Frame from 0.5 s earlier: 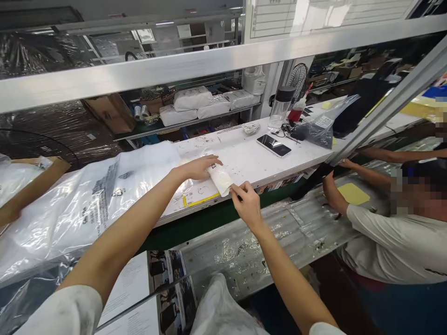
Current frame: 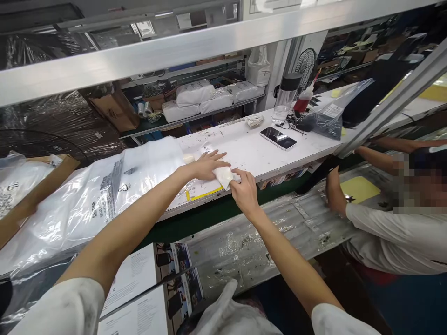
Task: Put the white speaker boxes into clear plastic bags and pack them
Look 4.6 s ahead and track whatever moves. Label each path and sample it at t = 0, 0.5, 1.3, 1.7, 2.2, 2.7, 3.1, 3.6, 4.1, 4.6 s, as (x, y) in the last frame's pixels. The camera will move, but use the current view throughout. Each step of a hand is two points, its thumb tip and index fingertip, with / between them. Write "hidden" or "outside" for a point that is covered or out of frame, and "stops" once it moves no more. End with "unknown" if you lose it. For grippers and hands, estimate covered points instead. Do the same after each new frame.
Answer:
left hand: (215, 175)/(229, 165) (218, 177)/(228, 169) (217, 179)/(229, 172) (225, 167)/(222, 157) (228, 188)/(231, 178) (229, 189)/(231, 182) (230, 187)/(231, 181) (229, 182)/(231, 177) (231, 196)/(233, 186) (229, 191)/(233, 187)
right hand: (233, 181)/(229, 184) (231, 181)/(227, 186) (234, 189)/(228, 191) (227, 193)/(243, 173) (231, 193)/(227, 187) (229, 195)/(223, 192) (230, 187)/(227, 189) (231, 191)/(225, 190) (233, 196)/(229, 196) (226, 192)/(224, 202)

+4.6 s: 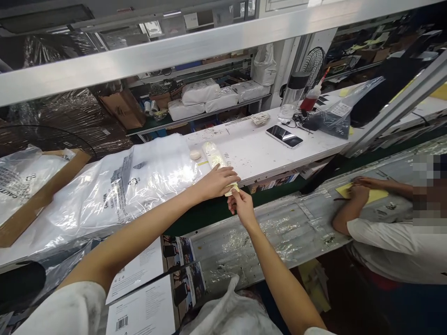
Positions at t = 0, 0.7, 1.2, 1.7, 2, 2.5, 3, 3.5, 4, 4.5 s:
left hand: (235, 187)/(239, 183) (231, 185)/(239, 181) (227, 205)/(226, 207) (233, 203)/(235, 201) (234, 203)/(236, 200) (230, 201)/(235, 201) (229, 201)/(237, 205) (228, 202)/(233, 208) (226, 187)/(226, 173) (226, 185)/(228, 176)
right hand: (233, 188)/(230, 198) (233, 200)/(231, 211) (233, 202)/(238, 205) (235, 206)/(237, 204) (238, 205)/(236, 204) (237, 205)/(234, 204) (238, 206)/(234, 203) (236, 199)/(238, 204) (227, 193)/(226, 202) (226, 194)/(224, 200)

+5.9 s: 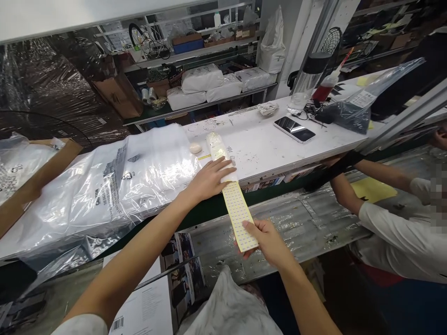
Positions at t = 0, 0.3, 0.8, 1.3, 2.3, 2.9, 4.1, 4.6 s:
white plastic sleeve of sticker sheets: (221, 157) (217, 158) (216, 158) (216, 158) (242, 152) (230, 153) (243, 164) (232, 161)
yellow sticker sheet: (239, 216) (256, 253) (267, 275) (256, 221) (259, 196) (237, 189) (234, 188) (230, 181)
left hand: (230, 181)/(236, 169) (234, 191)/(240, 172) (259, 275)/(250, 262) (240, 216)/(239, 215) (246, 170)/(252, 151) (234, 178)/(244, 164) (255, 173)/(257, 155) (245, 168)/(246, 152)
right hand: (241, 220)/(236, 234) (252, 249)/(262, 268) (273, 266)/(273, 269) (256, 215)/(250, 212) (249, 179)/(252, 194) (231, 183)/(230, 192) (233, 186)/(234, 198) (229, 183)/(232, 197)

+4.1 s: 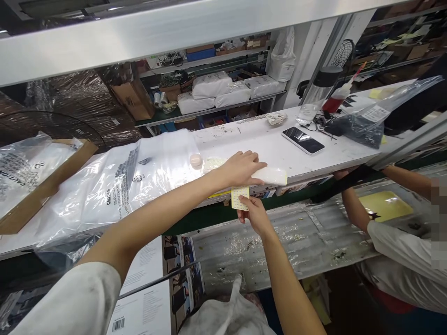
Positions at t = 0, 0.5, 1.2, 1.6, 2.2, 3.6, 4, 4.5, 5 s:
white plastic sleeve of sticker sheets: (250, 172) (239, 168) (241, 163) stops
yellow sticker sheet: (240, 196) (237, 190) (236, 188) (236, 187) (237, 187) (236, 187) (236, 187) (238, 191) (238, 191)
left hand: (262, 183)/(264, 164) (251, 177)/(253, 160) (231, 187)/(228, 194) (241, 202)/(244, 202) (241, 199)/(245, 204) (239, 201)/(243, 202) (238, 200)/(242, 204) (125, 266)/(133, 263) (119, 281)/(118, 263)
right hand: (238, 194)/(239, 206) (235, 191)/(237, 205) (248, 203)/(255, 201) (243, 206)/(245, 203) (247, 208)/(244, 204) (243, 206)/(242, 203) (243, 209)/(242, 204) (155, 261)/(159, 253) (128, 270)/(124, 269)

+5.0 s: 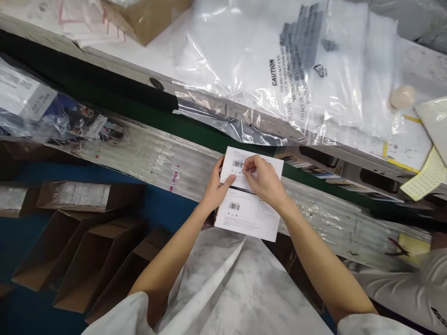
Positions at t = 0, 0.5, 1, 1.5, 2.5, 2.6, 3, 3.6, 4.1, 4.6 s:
clear plastic bag: hidden hidden hidden hidden (287, 87) (291, 76) (296, 126) (351, 242) outside outside
left hand: (235, 175)/(225, 156) (235, 176)/(226, 157) (230, 190)/(220, 164) (227, 210)/(218, 183) (201, 77)/(205, 62) (180, 75)/(192, 61) (197, 125)/(196, 119) (299, 276)/(273, 220) outside/(291, 268) (247, 323)/(237, 311)
right hand: (247, 171)/(245, 168) (245, 173)/(243, 167) (246, 210)/(244, 211) (243, 216)/(241, 217) (234, 146)/(225, 120) (233, 133)/(219, 121) (303, 146)/(278, 146) (329, 276)/(332, 240) unknown

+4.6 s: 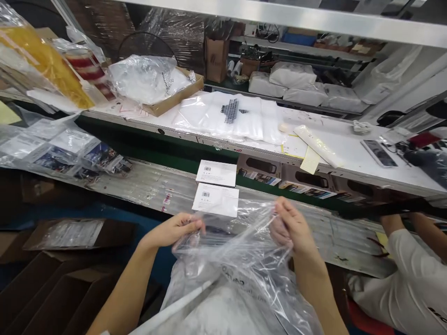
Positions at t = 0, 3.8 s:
clear plastic bag: (241, 270) (34, 160)
white speaker box: (216, 201) (50, 165)
left hand: (199, 224)/(199, 237) (41, 174)/(67, 170)
right hand: (276, 203)/(275, 213) (110, 209)/(105, 193)

